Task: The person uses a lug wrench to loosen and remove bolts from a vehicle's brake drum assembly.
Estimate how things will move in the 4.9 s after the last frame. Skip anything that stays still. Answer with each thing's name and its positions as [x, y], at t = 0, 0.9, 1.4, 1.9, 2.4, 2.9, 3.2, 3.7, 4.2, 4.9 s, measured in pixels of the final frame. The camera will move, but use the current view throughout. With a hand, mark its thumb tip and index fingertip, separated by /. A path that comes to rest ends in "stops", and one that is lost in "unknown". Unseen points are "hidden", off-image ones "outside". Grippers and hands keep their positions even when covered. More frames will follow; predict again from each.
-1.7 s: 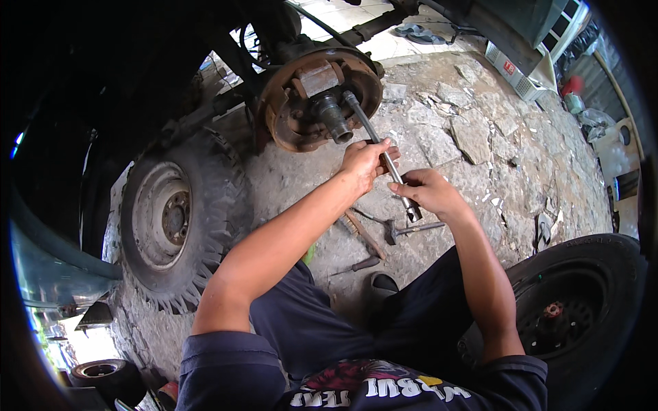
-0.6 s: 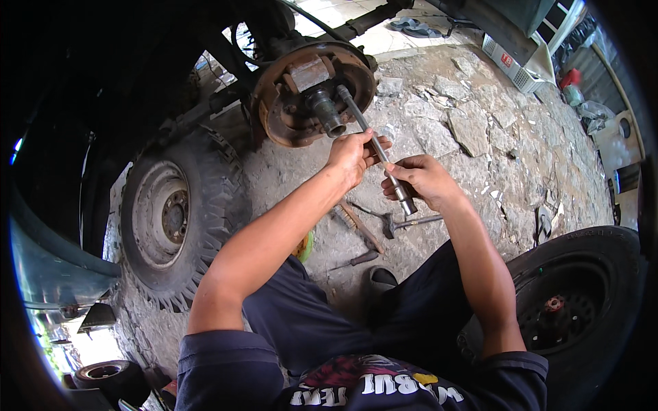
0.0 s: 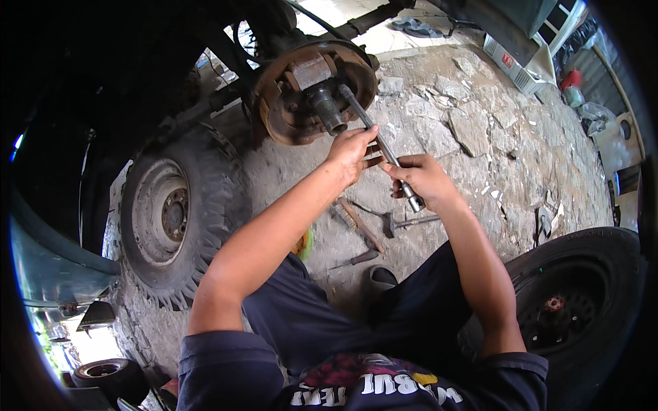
right hand: [385, 166]/[389, 178] [382, 162]/[383, 169] [387, 157]/[386, 169] [383, 155]/[385, 168] [379, 159]/[382, 168] [380, 159]/[385, 166] [385, 155]/[389, 162] [384, 146]/[386, 159] [380, 151]/[382, 158] [380, 145]/[386, 152]

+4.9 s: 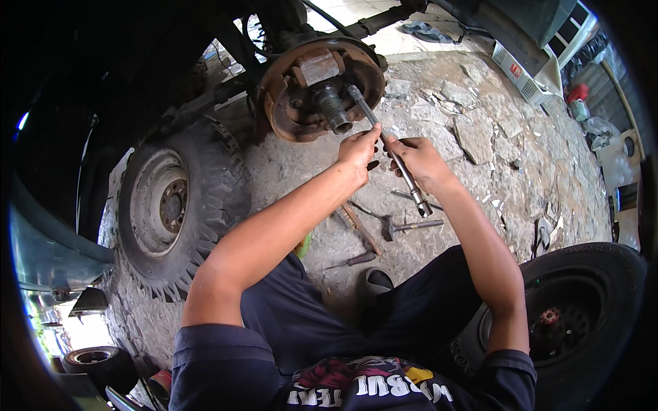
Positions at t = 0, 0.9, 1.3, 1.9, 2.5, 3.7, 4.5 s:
long chrome socket lug wrench: [391, 149] [389, 161] [400, 192] [399, 243] [362, 238] [367, 197] [361, 164]
small dark metal bolt: hidden hidden [370, 140] [367, 207] [285, 234] hidden hidden
left hand: [380, 126]/[379, 135] [384, 131]/[385, 143] [380, 152]/[385, 157] [368, 199]/[372, 204] [301, 234]/[296, 235] [349, 156]/[358, 160] [349, 136]/[347, 124]
right hand: [384, 146]/[389, 154] [382, 161]/[389, 161] [405, 211]/[409, 200] [404, 254]/[408, 249] [366, 245]/[370, 238] [376, 212]/[366, 198] [378, 187]/[360, 178]

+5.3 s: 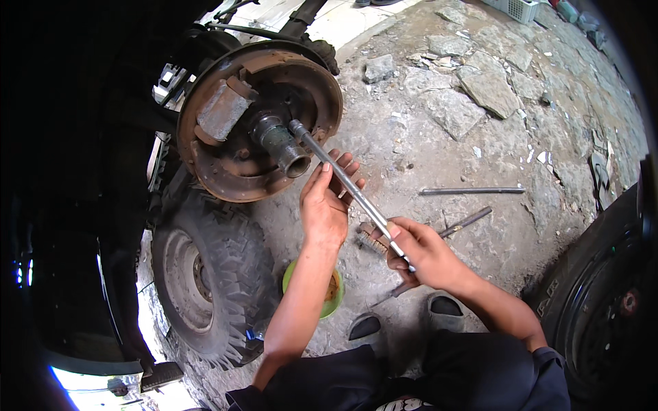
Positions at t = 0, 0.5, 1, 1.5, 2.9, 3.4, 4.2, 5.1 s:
left hand: [328, 165]/[335, 154] [336, 163]/[349, 152] [325, 157]/[347, 148] [328, 159]/[340, 153] [339, 164]/[353, 157] [333, 164]/[351, 158] [332, 166]/[346, 161] [342, 165]/[352, 159]
right hand: [396, 229]/[378, 231] [389, 229]/[384, 202] [389, 224]/[369, 239] [400, 222]/[379, 252] [382, 234]/[389, 221] [386, 236]/[394, 217] [391, 218]/[373, 229] [384, 235]/[396, 225]

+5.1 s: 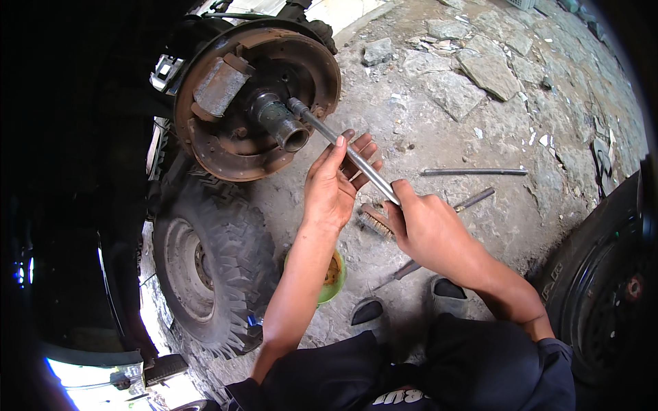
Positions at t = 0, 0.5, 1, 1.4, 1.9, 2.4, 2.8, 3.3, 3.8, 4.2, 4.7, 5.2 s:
right hand: [386, 212]/[399, 202] [390, 205]/[391, 189] [389, 200]/[390, 205] [390, 196]/[385, 199] [384, 208]/[381, 202] [392, 192]/[373, 210] [384, 209]/[397, 208] [389, 205]/[399, 192] [391, 210]/[397, 203] [411, 185]/[375, 204] [415, 191]/[383, 189] [391, 226]/[395, 188]

